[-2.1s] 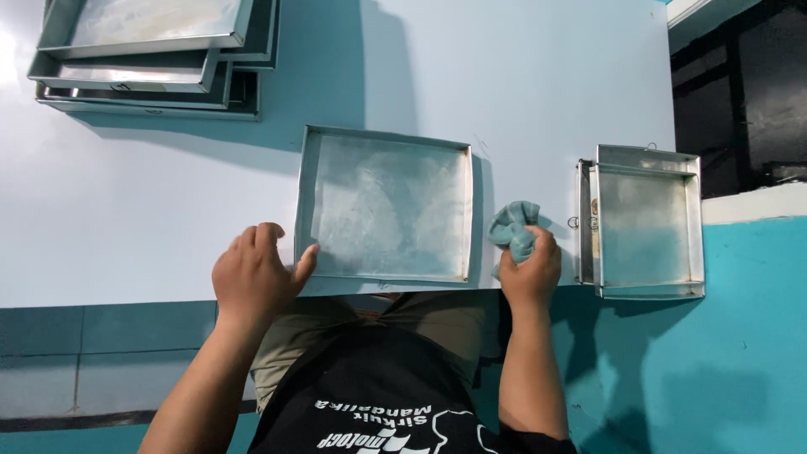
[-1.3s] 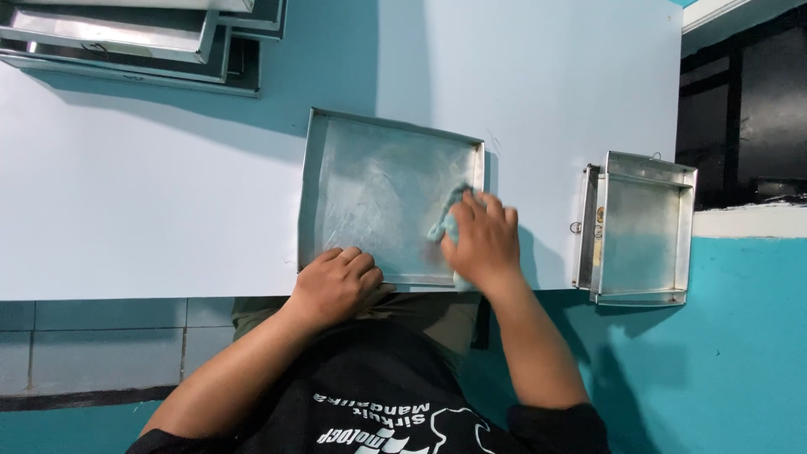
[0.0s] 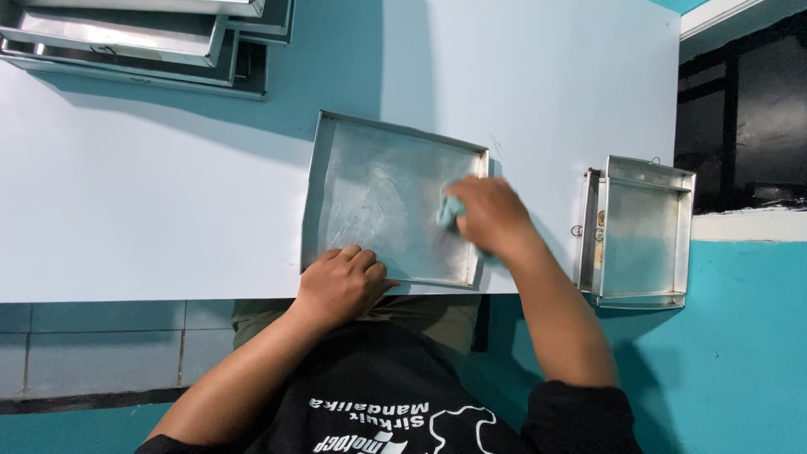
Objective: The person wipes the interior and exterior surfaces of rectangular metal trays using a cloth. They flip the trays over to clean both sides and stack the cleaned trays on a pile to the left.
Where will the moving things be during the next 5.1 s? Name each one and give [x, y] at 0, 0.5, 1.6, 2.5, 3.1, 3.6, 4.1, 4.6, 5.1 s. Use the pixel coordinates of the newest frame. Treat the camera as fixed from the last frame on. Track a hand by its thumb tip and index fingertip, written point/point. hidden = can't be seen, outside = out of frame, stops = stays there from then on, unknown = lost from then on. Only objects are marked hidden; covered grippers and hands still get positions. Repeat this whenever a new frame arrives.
light teal cloth: [451, 212] [459, 212] [493, 177] [485, 173] [477, 242] [477, 161] [456, 245] [479, 201] [456, 219]
right hand: [461, 219]/[449, 196] [474, 198]/[455, 200] [467, 162]/[454, 166] [460, 159]/[460, 159] [455, 245]/[448, 247] [456, 150]/[449, 148] [444, 248]/[435, 250] [459, 200]/[451, 205] [463, 205]/[450, 205]

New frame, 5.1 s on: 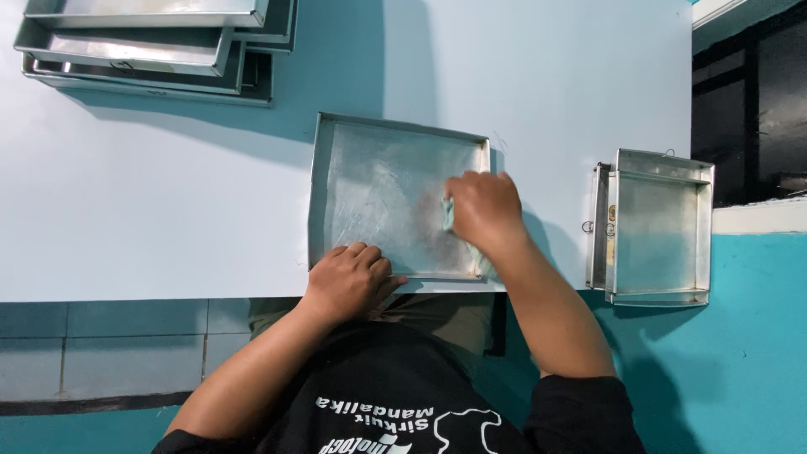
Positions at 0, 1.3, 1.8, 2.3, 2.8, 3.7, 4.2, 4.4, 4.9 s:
light teal cloth: [459, 217] [463, 240] [475, 188] [458, 216] [446, 211] [441, 188] [364, 167] [357, 163] [443, 197]
right hand: [465, 203]/[452, 204] [463, 236]/[449, 243] [474, 184]/[459, 183] [466, 207]/[454, 204] [454, 208]/[448, 205] [442, 159]/[437, 144] [360, 145]/[352, 133] [345, 141]/[332, 133] [441, 159]/[435, 148]

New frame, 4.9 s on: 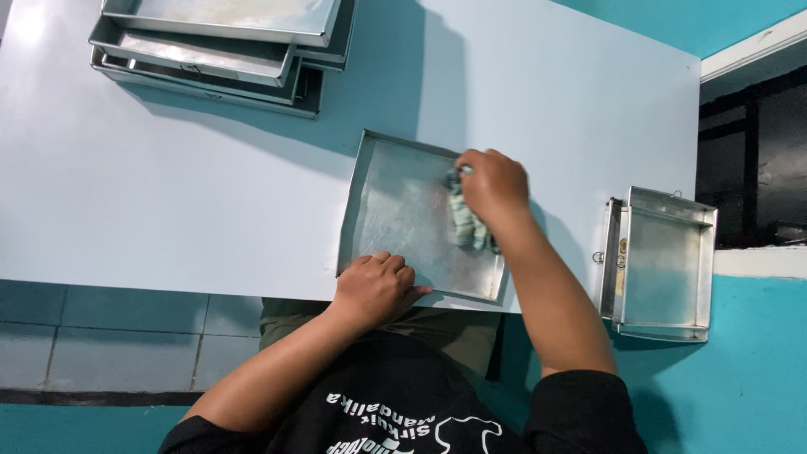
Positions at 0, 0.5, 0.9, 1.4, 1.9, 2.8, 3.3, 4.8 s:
light teal cloth: [467, 214] [440, 187] [374, 167] [415, 173] [478, 194] [384, 165] [378, 179] [467, 218]
right hand: [468, 179]/[462, 167] [438, 170]/[427, 163] [362, 152]/[364, 161] [415, 160]/[409, 169] [485, 190]/[472, 183] [376, 155]/[368, 164] [377, 170]/[371, 183] [469, 200]/[456, 204]

